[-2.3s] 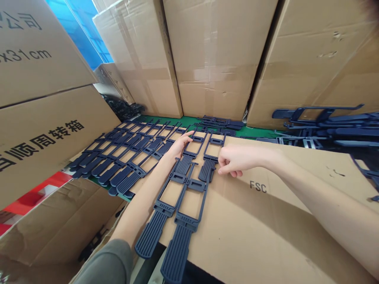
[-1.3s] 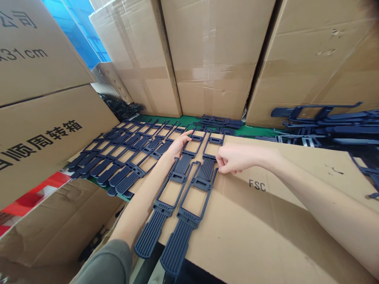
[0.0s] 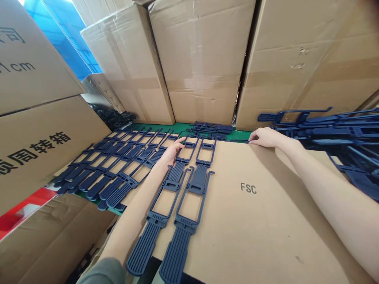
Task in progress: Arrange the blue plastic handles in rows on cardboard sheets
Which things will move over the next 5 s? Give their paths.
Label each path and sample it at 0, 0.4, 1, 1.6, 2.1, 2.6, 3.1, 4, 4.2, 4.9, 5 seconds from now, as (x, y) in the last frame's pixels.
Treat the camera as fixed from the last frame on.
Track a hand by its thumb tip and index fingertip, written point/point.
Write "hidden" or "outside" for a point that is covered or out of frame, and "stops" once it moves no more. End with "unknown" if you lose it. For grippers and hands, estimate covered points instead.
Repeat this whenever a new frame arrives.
blue plastic handle: hidden (266, 116) (238, 153) (239, 162) (243, 152) (244, 139) (255, 156) (234, 158) (233, 159) (233, 158) (232, 156)
right hand: (249, 142)/(250, 144) (260, 106)/(261, 104) (237, 126)/(236, 120) (240, 159)/(228, 155) (247, 146)/(247, 144) (248, 136)/(248, 135) (252, 153)/(260, 156) (239, 153)/(247, 160) (235, 145)/(242, 150) (236, 146)/(231, 145) (234, 145)/(230, 144)

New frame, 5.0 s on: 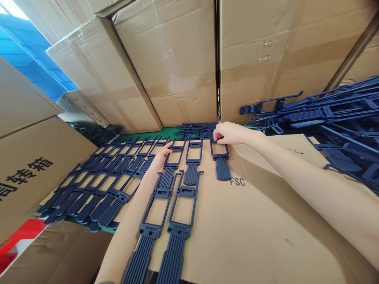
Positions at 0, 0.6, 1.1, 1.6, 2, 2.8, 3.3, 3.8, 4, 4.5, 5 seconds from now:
blue plastic handle: (220, 153) (218, 157) (213, 160) stops
blue plastic handle: hidden hidden hidden hidden hidden (239, 134) (240, 131) (228, 118) (218, 125) (206, 215) (235, 236)
left hand: (171, 152)/(172, 142) (172, 151)/(172, 142) (172, 152)/(172, 142) (172, 152)/(173, 142) (172, 152)/(173, 142) (172, 151)/(173, 142) (172, 151)/(173, 141) (164, 142)/(162, 138) (167, 138)/(167, 128) (186, 233)/(188, 215) (222, 268)/(235, 248)
right hand: (221, 142)/(217, 142) (217, 144)/(214, 145) (215, 147)/(212, 148) (215, 147)/(212, 147) (238, 132)/(236, 129) (242, 135)/(233, 134) (243, 126)/(236, 126) (250, 103)/(242, 103) (239, 108)/(231, 110) (218, 142)/(213, 144) (220, 159)/(210, 154)

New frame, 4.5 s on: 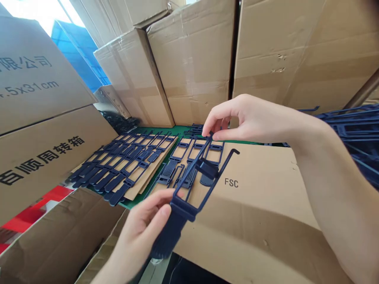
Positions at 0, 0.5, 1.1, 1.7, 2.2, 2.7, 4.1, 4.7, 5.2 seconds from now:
blue plastic handle: (192, 196) (216, 220) (189, 205) (212, 216) (220, 219) (211, 207) (205, 207) stops
left hand: (175, 206)/(180, 196) (199, 241)/(213, 230) (179, 228)/(190, 217) (199, 241)/(215, 232) (230, 259)/(244, 252) (211, 236)/(228, 233) (204, 231)/(219, 227) (204, 229)/(215, 220) (206, 228)/(218, 219)
right hand: (212, 140)/(208, 142) (215, 157)/(209, 152) (210, 158)/(210, 155) (207, 165)/(218, 167) (222, 174)/(220, 174) (229, 172)/(226, 171) (223, 162)/(228, 159) (220, 174)/(217, 176) (218, 179)/(220, 181)

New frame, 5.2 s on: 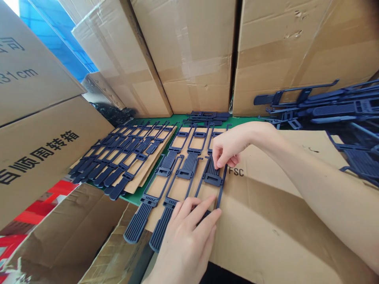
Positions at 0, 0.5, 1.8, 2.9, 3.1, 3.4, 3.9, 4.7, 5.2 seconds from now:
blue plastic handle: (213, 151) (216, 152) (213, 142) stops
blue plastic handle: hidden hidden hidden hidden hidden hidden hidden outside (278, 160)
left hand: (209, 221)/(222, 211) (213, 225)/(226, 215) (206, 220)/(222, 209) (241, 160)/(241, 132) (239, 157)/(235, 134) (237, 155)/(235, 133) (236, 152)/(239, 132) (238, 151)/(228, 129) (239, 151)/(230, 127)
right hand: (220, 169)/(222, 170) (222, 169)/(224, 170) (226, 130)/(230, 132) (264, 117)/(264, 106) (271, 110)/(274, 98) (287, 76)/(287, 69) (211, 169)/(206, 165) outside/(377, 89) (287, 142)/(268, 148)

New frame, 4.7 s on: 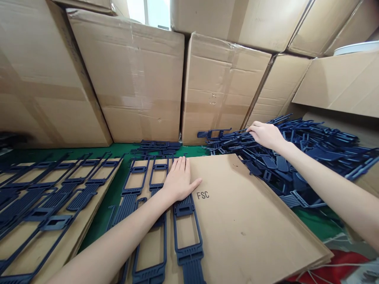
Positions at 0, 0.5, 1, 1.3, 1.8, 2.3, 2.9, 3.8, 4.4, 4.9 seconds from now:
blue plastic handle: (252, 138) (229, 179) (228, 182) (241, 197) (241, 190) (218, 187) (202, 177) stops
right hand: (252, 134)/(248, 137) (232, 166)/(223, 172) (234, 194)/(229, 191) (229, 189)/(224, 189) (238, 178)/(238, 180) (224, 192)/(217, 190) (206, 182)/(200, 181) (205, 186)/(200, 185) (256, 163)/(255, 165) (273, 171)/(269, 169)

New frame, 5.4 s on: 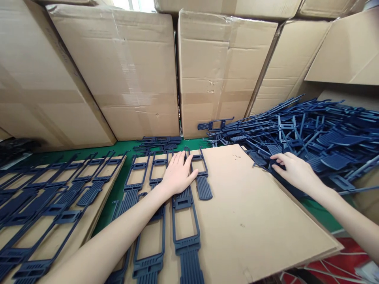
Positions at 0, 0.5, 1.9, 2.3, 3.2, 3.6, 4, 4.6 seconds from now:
blue plastic handle: (278, 174) (281, 175) (228, 179) (231, 191) (235, 220) (228, 230) (219, 227) (215, 225)
right hand: (275, 164)/(272, 160) (274, 163)/(271, 160) (231, 162)/(230, 150) (235, 175)/(232, 177) (228, 197)/(222, 195) (222, 207)/(215, 206) (215, 203)/(209, 203) (211, 204)/(208, 204)

